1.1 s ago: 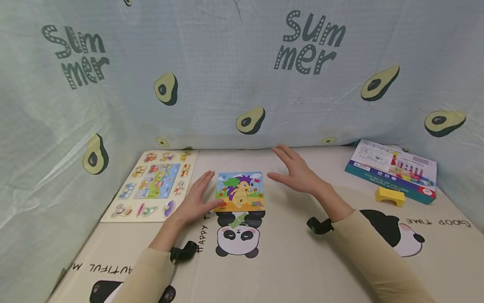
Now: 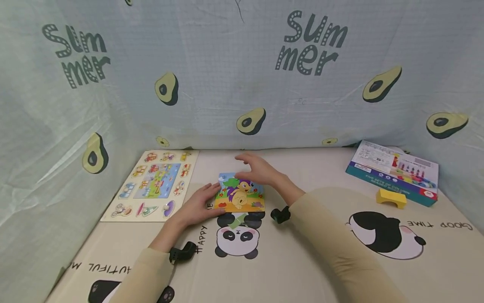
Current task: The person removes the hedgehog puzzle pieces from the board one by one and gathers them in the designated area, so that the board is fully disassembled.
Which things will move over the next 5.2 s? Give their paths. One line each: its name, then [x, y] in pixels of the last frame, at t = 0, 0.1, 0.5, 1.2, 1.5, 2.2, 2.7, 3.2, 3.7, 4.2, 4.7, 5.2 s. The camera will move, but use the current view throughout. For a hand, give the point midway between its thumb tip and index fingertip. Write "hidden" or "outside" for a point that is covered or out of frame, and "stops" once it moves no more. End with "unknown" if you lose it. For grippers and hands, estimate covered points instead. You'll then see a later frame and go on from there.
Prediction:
sky and treetop corner puzzle piece: [228, 179] [228, 179] [228, 179] [227, 179] [227, 180] [227, 180] [227, 179] [226, 177] [232, 171] [250, 167] [264, 169] [274, 171]
right hand: [232, 167] [230, 168] [224, 174] [222, 182] [222, 182] [222, 181] [222, 180] [221, 175] [228, 169] [245, 163] [260, 165] [269, 168]

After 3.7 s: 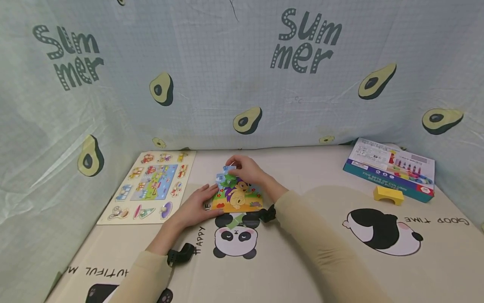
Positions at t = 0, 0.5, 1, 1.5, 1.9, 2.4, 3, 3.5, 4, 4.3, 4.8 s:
sky and treetop corner puzzle piece: [229, 171] [247, 167] [262, 168] [272, 170] [269, 172] stops
right hand: [225, 169] [242, 163] [257, 165] [267, 167] [264, 170] [264, 171] [265, 175] [265, 175] [265, 173] [261, 169] [247, 167]

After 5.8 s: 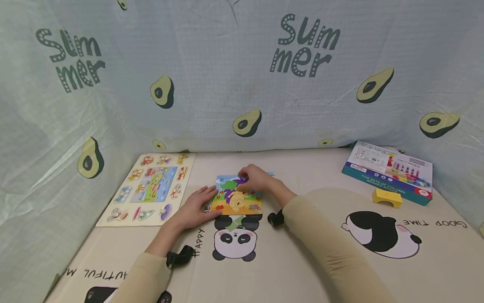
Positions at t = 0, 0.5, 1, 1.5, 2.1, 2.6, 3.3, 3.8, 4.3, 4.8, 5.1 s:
green and purple puzzle piece: [237, 182] [238, 181] [236, 181] [236, 180] [239, 175] [250, 173] [272, 173] [281, 174] [283, 176] stops
right hand: [235, 182] [234, 182] [233, 182] [234, 178] [238, 173] [249, 170] [271, 171] [280, 172] [282, 174] stops

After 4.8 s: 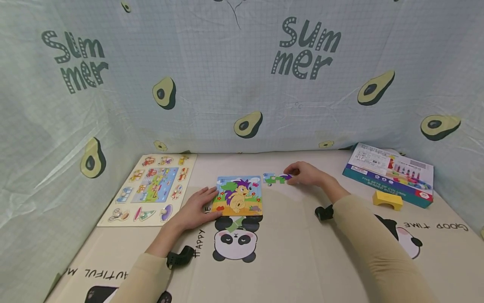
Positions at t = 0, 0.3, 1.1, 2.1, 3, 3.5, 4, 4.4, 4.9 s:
blue butterfly corner puzzle piece: [253, 183] [253, 183] [253, 183] [253, 183] [252, 183] [250, 182] [250, 180] [255, 176] [274, 175]
right hand: [282, 178] [283, 179] [280, 174] [248, 174] [247, 185] [246, 183] [245, 177] [250, 173] [271, 171]

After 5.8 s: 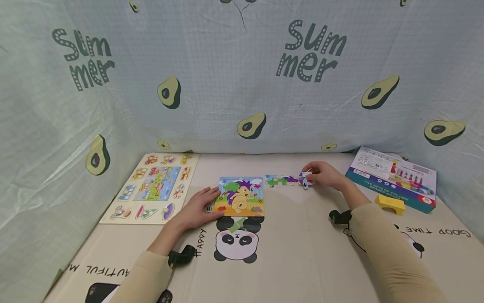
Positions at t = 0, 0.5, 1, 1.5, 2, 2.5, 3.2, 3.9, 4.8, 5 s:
right hand: [301, 174] [302, 176] [301, 180] [302, 182] [301, 182] [298, 176] [268, 174] [236, 184] [226, 193] [225, 194]

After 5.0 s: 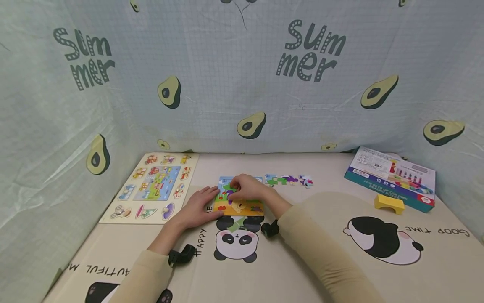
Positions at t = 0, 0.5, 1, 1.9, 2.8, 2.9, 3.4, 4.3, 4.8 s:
flower and purple spikes puzzle piece: [227, 195] [227, 195] [226, 194] [227, 195] [232, 190] [236, 189] [258, 188] [273, 192] [273, 192]
right hand: [225, 192] [225, 195] [225, 191] [226, 190] [232, 184] [236, 184] [258, 182] [272, 189] [272, 194]

